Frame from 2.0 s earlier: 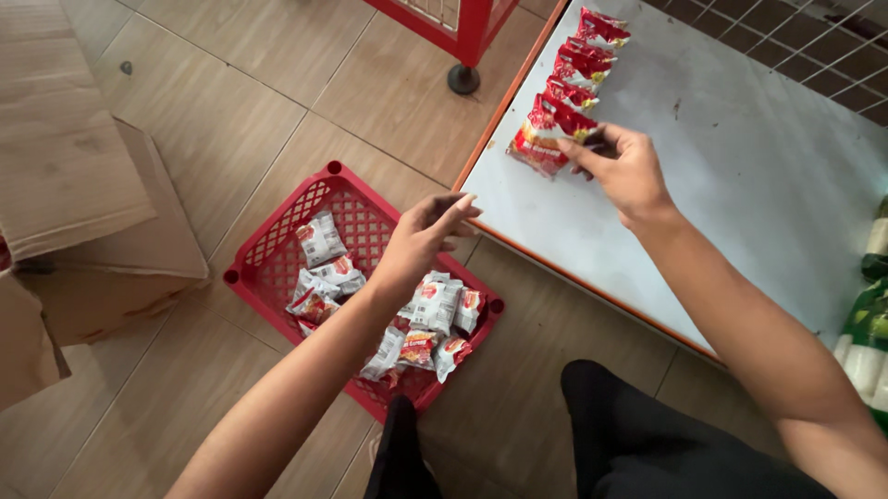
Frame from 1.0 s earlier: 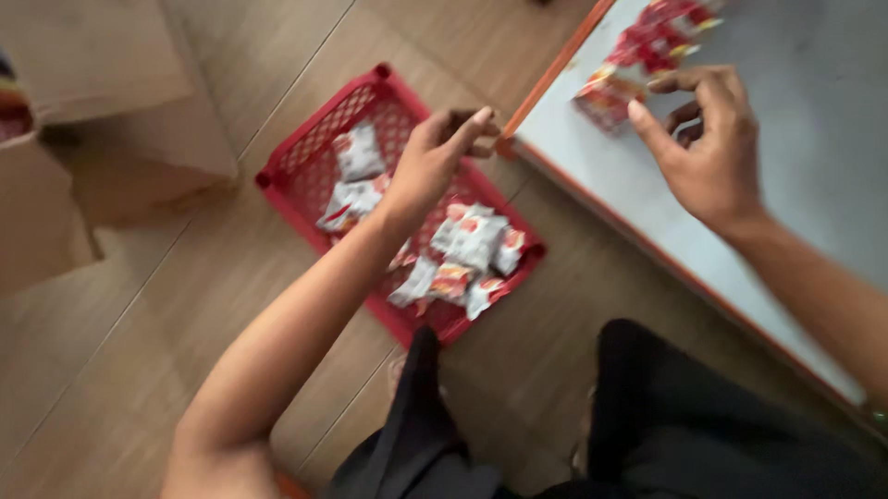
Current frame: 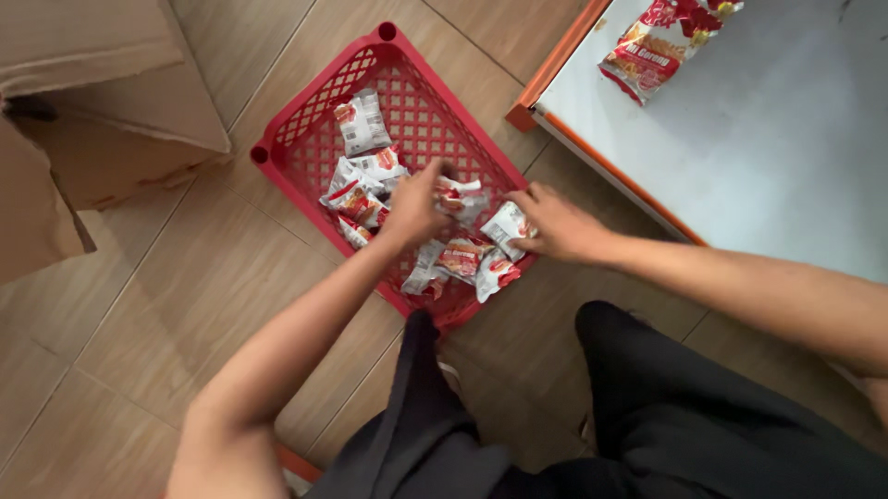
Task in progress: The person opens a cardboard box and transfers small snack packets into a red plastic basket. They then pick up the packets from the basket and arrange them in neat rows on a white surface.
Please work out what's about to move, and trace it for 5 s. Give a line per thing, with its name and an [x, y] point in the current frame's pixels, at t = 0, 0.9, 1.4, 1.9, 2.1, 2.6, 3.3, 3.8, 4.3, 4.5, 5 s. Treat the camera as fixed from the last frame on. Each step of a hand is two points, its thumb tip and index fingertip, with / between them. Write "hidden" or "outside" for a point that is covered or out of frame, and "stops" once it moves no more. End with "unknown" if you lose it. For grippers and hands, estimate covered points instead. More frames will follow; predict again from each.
red and white Mi Goreng snack packet: [509, 229] [750, 133] [729, 61] [642, 59] [633, 67] [655, 19] [640, 54] [685, 9] stops
red and white Mi Goreng snack packet: [455, 194] [648, 88] [657, 67] [645, 34] [624, 39] [567, 29] [565, 46] [577, 58] [627, 46] [612, 47] [654, 58]
red and white Mi Goreng snack packet: [465, 204] [635, 112] [662, 84] [642, 84] [620, 97] [606, 35] [622, 49] [645, 60] [587, 122] [600, 111] [652, 70]
left hand: [456, 218]/[453, 173] [572, 138]/[544, 90] [571, 129]/[541, 68] [566, 135]/[534, 53] [554, 123]/[532, 64] [526, 109]/[489, 15] [537, 120]/[480, 15] [547, 135]/[481, 26] [478, 59]/[528, 78] [506, 68]/[527, 65] [551, 93]/[544, 64]
right hand: [515, 245]/[509, 197] [656, 191]/[653, 102] [716, 60]/[697, 71] [627, 67]/[635, 30] [615, 81]/[631, 33] [663, 37]/[680, 12] [637, 50]/[656, 18] [612, 96]/[625, 40] [622, 98]/[618, 84] [643, 64]/[622, 54] [601, 96]/[592, 68]

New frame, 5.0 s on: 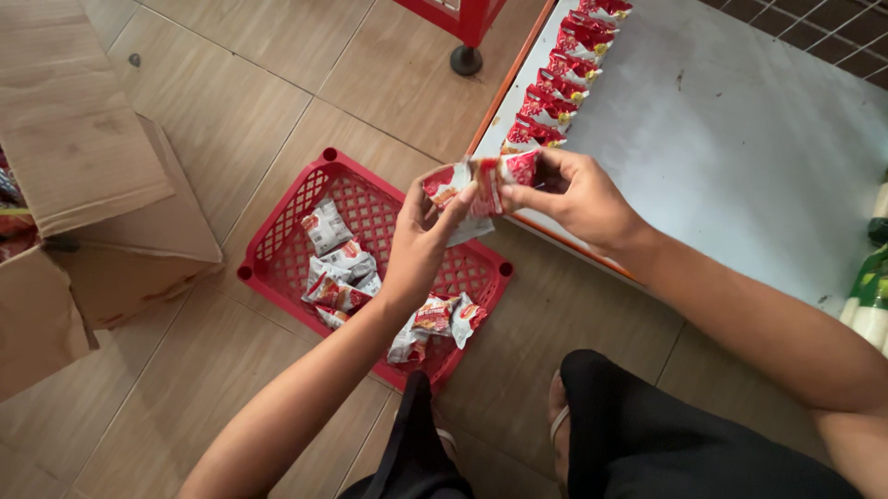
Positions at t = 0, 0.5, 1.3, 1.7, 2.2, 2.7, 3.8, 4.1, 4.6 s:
red and white Mi Goreng snack packet: [497, 182] [489, 182] [531, 147] [519, 174] [509, 173] stops
red and white Mi Goreng snack packet: [458, 208] [465, 222] [455, 203] [434, 192] [435, 203] [527, 152] [543, 156] [510, 163] [659, 54]
left hand: [466, 196]/[461, 173] [453, 189]/[465, 178] [439, 184]/[452, 181] [413, 175]/[427, 173] [421, 184]/[434, 187] [462, 199]/[467, 169] [550, 219]/[525, 142] [498, 198]/[498, 167] [486, 182]/[500, 170]
right hand: [506, 192]/[497, 172] [526, 173]/[521, 170] [565, 135]/[570, 125] [538, 154]/[539, 136] [532, 150]/[548, 109] [545, 166]/[540, 146] [539, 191]/[551, 160] [530, 191]/[535, 149] [650, 65]/[666, 72]

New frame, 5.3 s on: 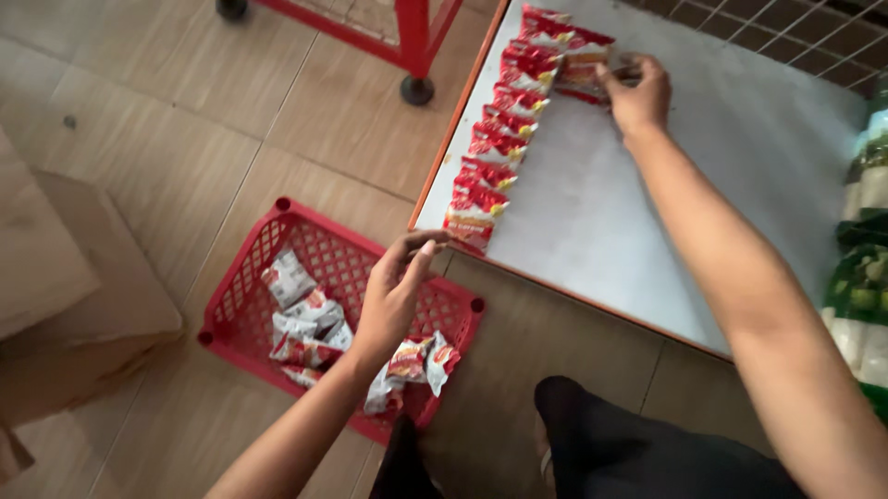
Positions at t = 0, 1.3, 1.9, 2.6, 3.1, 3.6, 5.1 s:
red and white Mi Goreng snack packet: [586, 67] hidden [562, 67] stops
red and white Mi Goreng snack packet: [304, 352] [306, 361] [350, 330] [356, 313] [358, 332] [408, 323] [559, 72]
red and white Mi Goreng snack packet: [441, 362] [395, 318] [368, 267] [401, 344] [346, 313] [363, 325] [395, 277]
red and white Mi Goreng snack packet: [409, 359] [431, 330] [415, 293] [385, 311] [346, 279] [363, 283] [423, 281]
left hand: [428, 248]/[443, 235] [317, 343]/[321, 319] [356, 283]/[362, 280] [405, 318]/[394, 268] [370, 297]/[356, 247] [402, 312]/[375, 253] [395, 272]/[393, 249]
right hand: [600, 70]/[620, 61] [421, 314]/[413, 303] [422, 267]/[414, 239] [421, 308]/[414, 276] [426, 332]/[406, 309] [449, 270]/[445, 261] [563, 62]/[590, 48]

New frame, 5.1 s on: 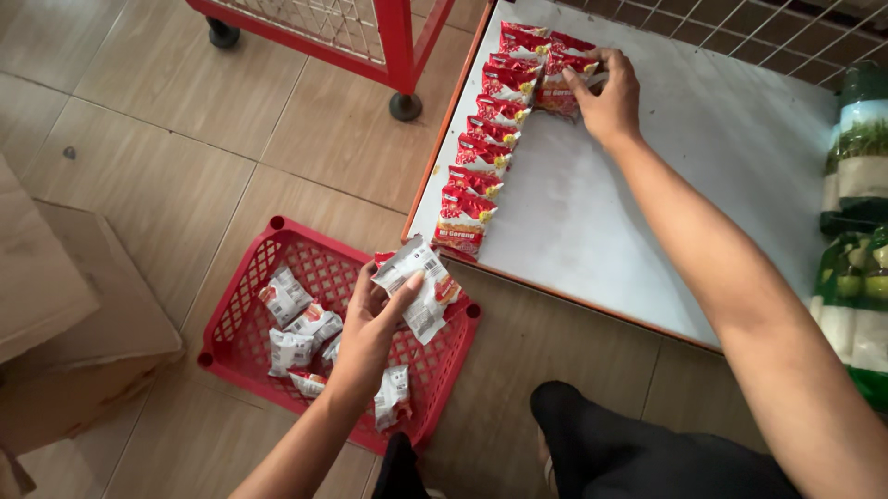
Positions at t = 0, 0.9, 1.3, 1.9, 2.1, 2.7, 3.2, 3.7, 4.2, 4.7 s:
red and white Mi Goreng snack packet: [566, 83] [570, 122] stops
red and white Mi Goreng snack packet: [418, 286] [426, 316] [420, 322] [559, 113] [576, 123] stops
red and white Mi Goreng snack packet: [441, 290] [402, 276] [398, 280] [387, 302] [395, 298] [436, 285] [538, 221] [577, 122] [548, 125] [551, 139]
left hand: [412, 282]/[408, 259] [411, 284]/[418, 261] [395, 266]/[413, 261] [353, 287]/[376, 270] [363, 276]/[385, 260] [405, 263]/[428, 244] [512, 202]/[531, 189] [440, 242]/[429, 186] [423, 247]/[422, 202] [367, 282]/[360, 262]
right hand: [567, 74]/[593, 61] [449, 309]/[455, 258] [474, 319]/[436, 296] [597, 89]/[600, 95] [596, 91]/[607, 94] [609, 75]/[627, 74] [564, 228]/[556, 212] [581, 133]/[589, 133] [553, 134]/[584, 123] [417, 337]/[407, 313]

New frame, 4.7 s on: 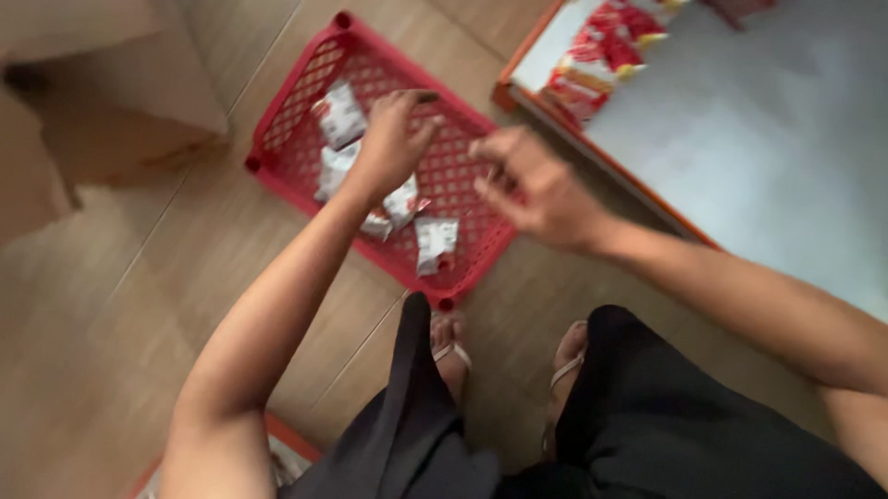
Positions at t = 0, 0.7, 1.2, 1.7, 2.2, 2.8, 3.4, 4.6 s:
red and white Mi Goreng snack packet: [436, 245] [447, 233] [514, 150] [512, 167] [505, 158] [517, 174] [718, 14] [706, 13]
red and white Mi Goreng snack packet: [402, 202] [381, 200] [453, 186] [464, 181] [482, 158] [491, 149] [539, 172] [570, 161]
left hand: [438, 121]/[436, 95] [406, 231]/[423, 186] [441, 163]/[458, 161] [442, 140]/[471, 134] [459, 122]/[498, 134] [489, 151]/[498, 130] [527, 178]/[525, 135] [547, 157]/[543, 123]
right hand: [490, 186]/[487, 155] [457, 256]/[449, 207] [506, 180]/[531, 134] [522, 215]/[513, 156] [504, 227]/[503, 169] [516, 184]/[533, 119] [690, 54]/[720, 18] [669, 92]/[678, 70]

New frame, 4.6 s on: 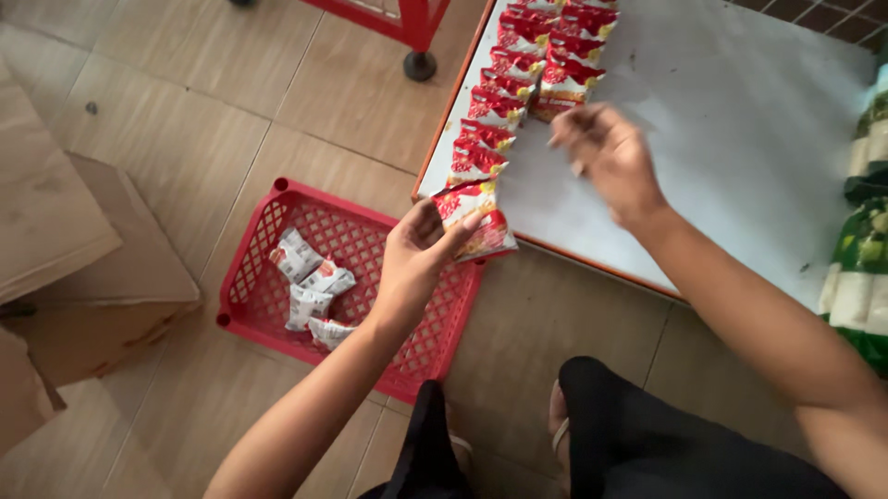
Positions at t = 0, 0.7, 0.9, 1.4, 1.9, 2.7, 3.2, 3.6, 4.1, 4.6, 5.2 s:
red and white Mi Goreng snack packet: [473, 222] [575, 105] [554, 126] [554, 114] [543, 122] stops
pair of red and white snack packets: [316, 317] [316, 317] [316, 317] [316, 317] [316, 317] [374, 298] [446, 257] [443, 253] [427, 268] [413, 260] [409, 239]
red and white Mi Goreng snack packet: [329, 280] [329, 280] [329, 280] [329, 280] [329, 280] [329, 280] [340, 266] [356, 258] [406, 248] [381, 242] [359, 225]
left hand: [470, 220]/[463, 193] [446, 215]/[439, 191] [448, 212]/[451, 191] [448, 212]/[456, 196] [354, 253]/[335, 216] [396, 297]/[382, 267] [372, 261]/[352, 233] [372, 271]/[354, 241] [405, 247]/[425, 231] [396, 245]/[401, 221] [398, 238]/[378, 209]
right hand: [559, 143]/[562, 124] [570, 121]/[576, 110] [557, 139]/[569, 134] [559, 129]/[591, 114] [476, 238]/[481, 189] [429, 303]/[413, 253] [454, 270]/[452, 241] [457, 270]/[460, 214] [465, 265]/[428, 252] [475, 250]/[425, 244] [486, 265]/[463, 166]

